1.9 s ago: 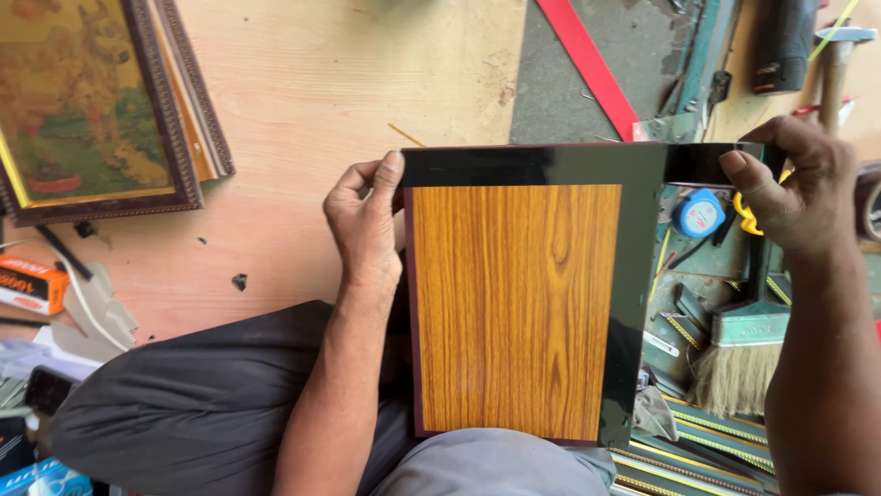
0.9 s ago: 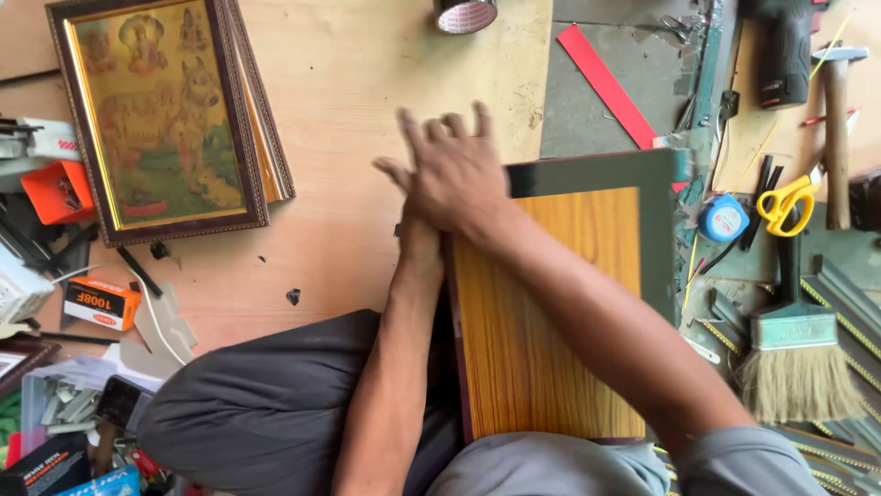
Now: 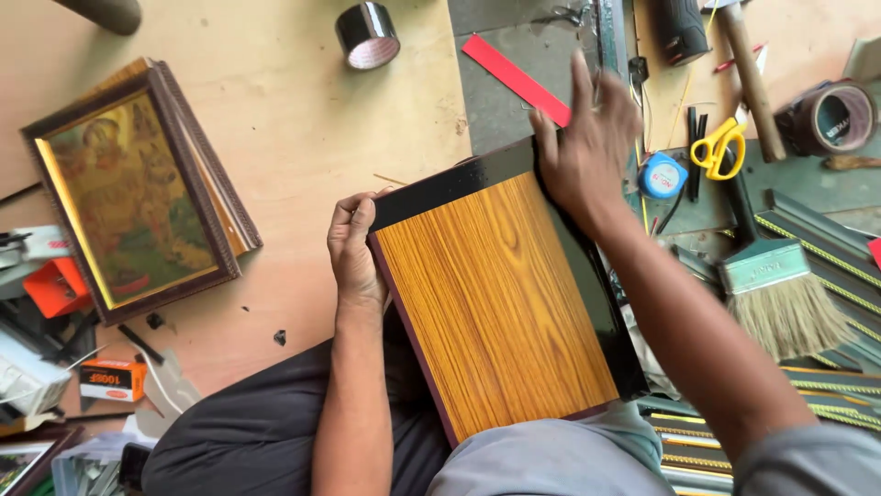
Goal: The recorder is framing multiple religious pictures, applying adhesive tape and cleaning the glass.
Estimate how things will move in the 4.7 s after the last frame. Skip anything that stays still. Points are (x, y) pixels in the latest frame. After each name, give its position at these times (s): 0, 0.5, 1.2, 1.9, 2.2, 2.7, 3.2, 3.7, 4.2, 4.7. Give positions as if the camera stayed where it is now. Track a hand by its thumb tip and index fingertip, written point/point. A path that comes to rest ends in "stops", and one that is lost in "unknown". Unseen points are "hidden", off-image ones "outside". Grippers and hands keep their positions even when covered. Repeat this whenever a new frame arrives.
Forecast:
picture frame with wood-grain back: (496, 296) (506, 289) (512, 283) (512, 283) (512, 283) (512, 283) (512, 283) (511, 279) (516, 228) (528, 314)
narrow black tape roll: (587, 137) (587, 137) (587, 137) (631, 83) (669, 74) (664, 51) outside outside (450, 168) (281, 239)
yellow-handled scissors: (724, 141) (724, 141) (724, 141) (737, 224) (646, 264) (626, 232) (633, 180) (572, 182) stops
left hand: (369, 200)/(372, 196) (370, 191)/(386, 193) (400, 147)/(397, 159) (615, 85)/(618, 84) (637, 88)/(648, 74) (643, 56)/(653, 50) (616, 7)/outside outside (470, 210)/(468, 195) (305, 251)/(271, 237)
right hand: (540, 113)/(582, 57) (577, 168)/(582, 122) (779, 211)/(778, 211) (739, 251)/(734, 239) (652, 301)/(644, 282) (624, 263)/(625, 255) (615, 175)/(631, 121) (569, 156)/(557, 160) (663, 256)/(684, 217) (655, 303)/(666, 263)

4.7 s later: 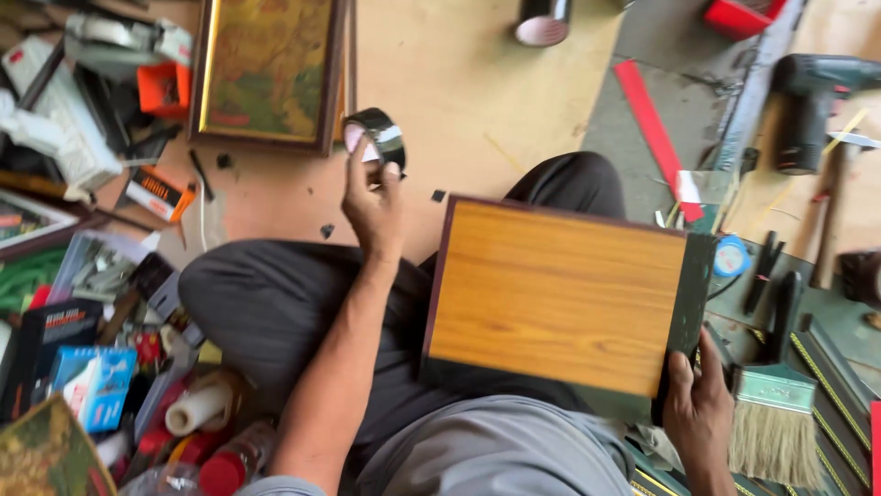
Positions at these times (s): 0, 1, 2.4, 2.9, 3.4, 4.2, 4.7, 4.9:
picture frame with wood-grain back: (564, 306) (544, 255) (544, 255) (568, 251) (576, 259) (573, 269) (558, 275) (551, 277)
narrow black tape roll: (374, 143) (419, 163) hidden hidden hidden (768, 261) hidden hidden
left hand: (390, 163)/(370, 136) (408, 167)/(426, 169) (427, 206)/(424, 213) (448, 195)/(445, 210) (438, 195)/(436, 202) (441, 193)/(437, 200) (430, 193)/(438, 195) (429, 188)/(446, 177)
right hand: (677, 350)/(699, 320) (808, 237)/(835, 223) unknown

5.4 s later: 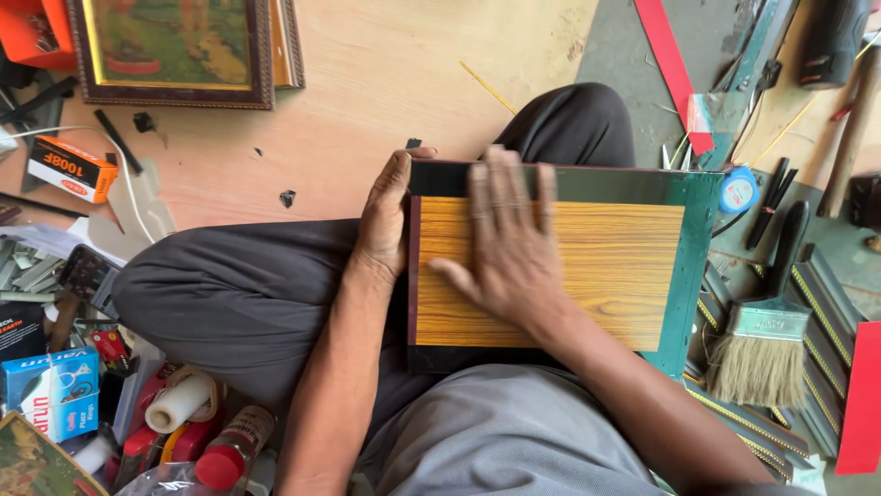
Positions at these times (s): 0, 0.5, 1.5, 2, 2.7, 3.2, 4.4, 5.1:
picture frame with wood-grain back: (557, 270) (555, 289) (550, 276) (532, 282) (520, 280) (520, 280) (520, 280) (535, 278)
narrow black tape roll: hidden hidden hidden hidden (705, 196) (721, 197) (785, 121) (674, 102)
yellow-handled scissors: (674, 157) (674, 157) (674, 157) (674, 157) (674, 157) (706, 258) (671, 289) (660, 330)
left hand: (399, 155)/(426, 155) (397, 181)/(421, 175) (416, 182)/(415, 172) (398, 175)/(403, 172) (562, 85)/(545, 83) (760, 195)/(726, 188) (803, 118)/(800, 117) (655, 142)/(668, 113)
right hand: (430, 259)/(489, 164) (390, 355)/(391, 266) (711, 94)/(782, 53) (687, 245)/(720, 203) (689, 285)/(704, 267) (690, 294)/(718, 283) (671, 318)/(660, 310) (692, 226)/(673, 215)

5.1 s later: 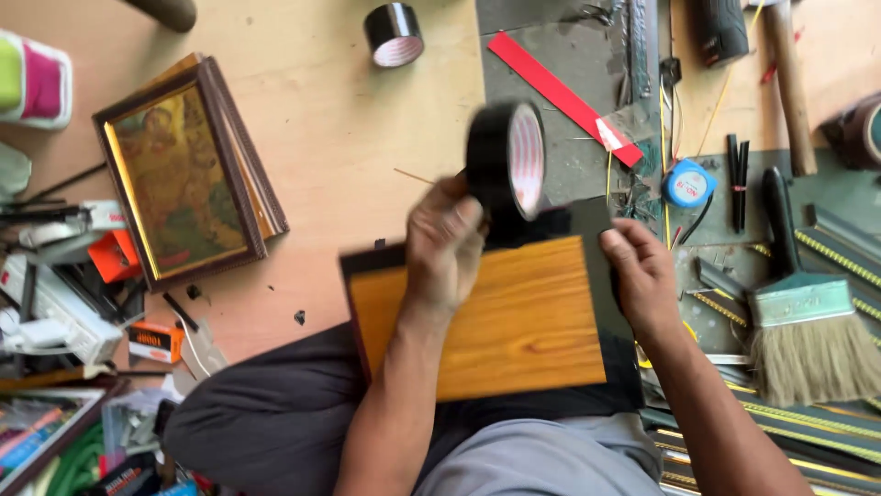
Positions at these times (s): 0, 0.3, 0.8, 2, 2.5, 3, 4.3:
picture frame with wood-grain back: (493, 317) (523, 249) (512, 265) (506, 275) (516, 297) (518, 283) (535, 282)
narrow black tape roll: (507, 158) (526, 243) (505, 254) (511, 278) (645, 207) (746, 154) hidden
left hand: (475, 202)/(485, 175) (494, 260)/(504, 243) (474, 279)/(484, 270) (442, 271)/(435, 272) (393, 192)/(393, 199) (397, 185)/(397, 191) (407, 197)/(416, 201)
right hand: (611, 237)/(598, 230) (670, 319)/(677, 304) (589, 279)/(604, 242) (538, 310)/(542, 270) unknown

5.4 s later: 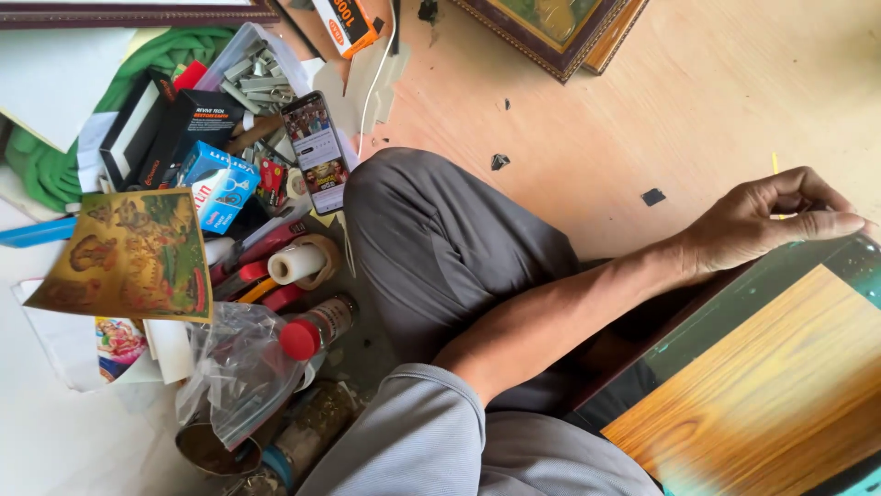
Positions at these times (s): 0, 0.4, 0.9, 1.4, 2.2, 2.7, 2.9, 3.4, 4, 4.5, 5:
picture frame with wood-grain back: (771, 400) (738, 360) (770, 376) (772, 385) (827, 401) (827, 401) (827, 401) (827, 401) (812, 389) (773, 377) (766, 347)
yellow-handled scissors: outside outside outside outside (787, 468) (835, 483) outside (866, 450) (831, 432) (813, 442) (813, 442)
left hand: (840, 230)/(837, 235) (795, 193)/(801, 186) (807, 195)/(817, 162) (796, 168)/(791, 171) outside outside outside outside outside outside outside
right hand: (827, 216)/(854, 189) outside outside outside outside outside outside/(879, 485) (878, 479)/(863, 465) (816, 472)/(856, 479) outside outside

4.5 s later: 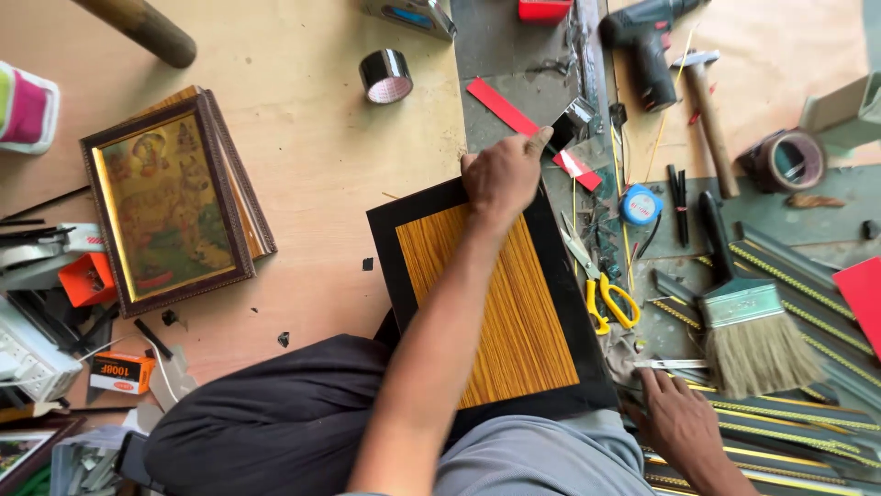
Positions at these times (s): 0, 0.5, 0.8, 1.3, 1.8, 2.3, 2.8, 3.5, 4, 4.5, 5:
picture frame with wood-grain back: (489, 303) (479, 289) (532, 375) (526, 432) (473, 281) (457, 290) (444, 300) (431, 296) (413, 300) (426, 270) (422, 263)
grey cleaning rag: (633, 369) (721, 340) (452, 272) (700, 454) (565, 253) (586, 356) (556, 179) (384, 339) (528, 301) (429, 354) (500, 398)
left hand: (536, 131)/(522, 162) (365, 172)/(374, 176) (408, 252)/(408, 235) (464, 445)/(447, 402) (325, 281)/(327, 269) (210, 369)/(267, 314) (333, 292)/(329, 257) (295, 283)/(321, 243) (331, 298)/(296, 255) (343, 287)/(350, 256) (333, 286)/(326, 258)
right hand: (625, 405)/(646, 369) (747, 337)/(721, 318) (421, 300)/(442, 246) (636, 365)/(639, 314) (593, 220)/(587, 229) (575, 330)/(593, 317) (546, 162)/(561, 123) (325, 322)/(306, 260) (499, 266)/(518, 209) (384, 345)/(367, 281) (489, 396)/(453, 355)

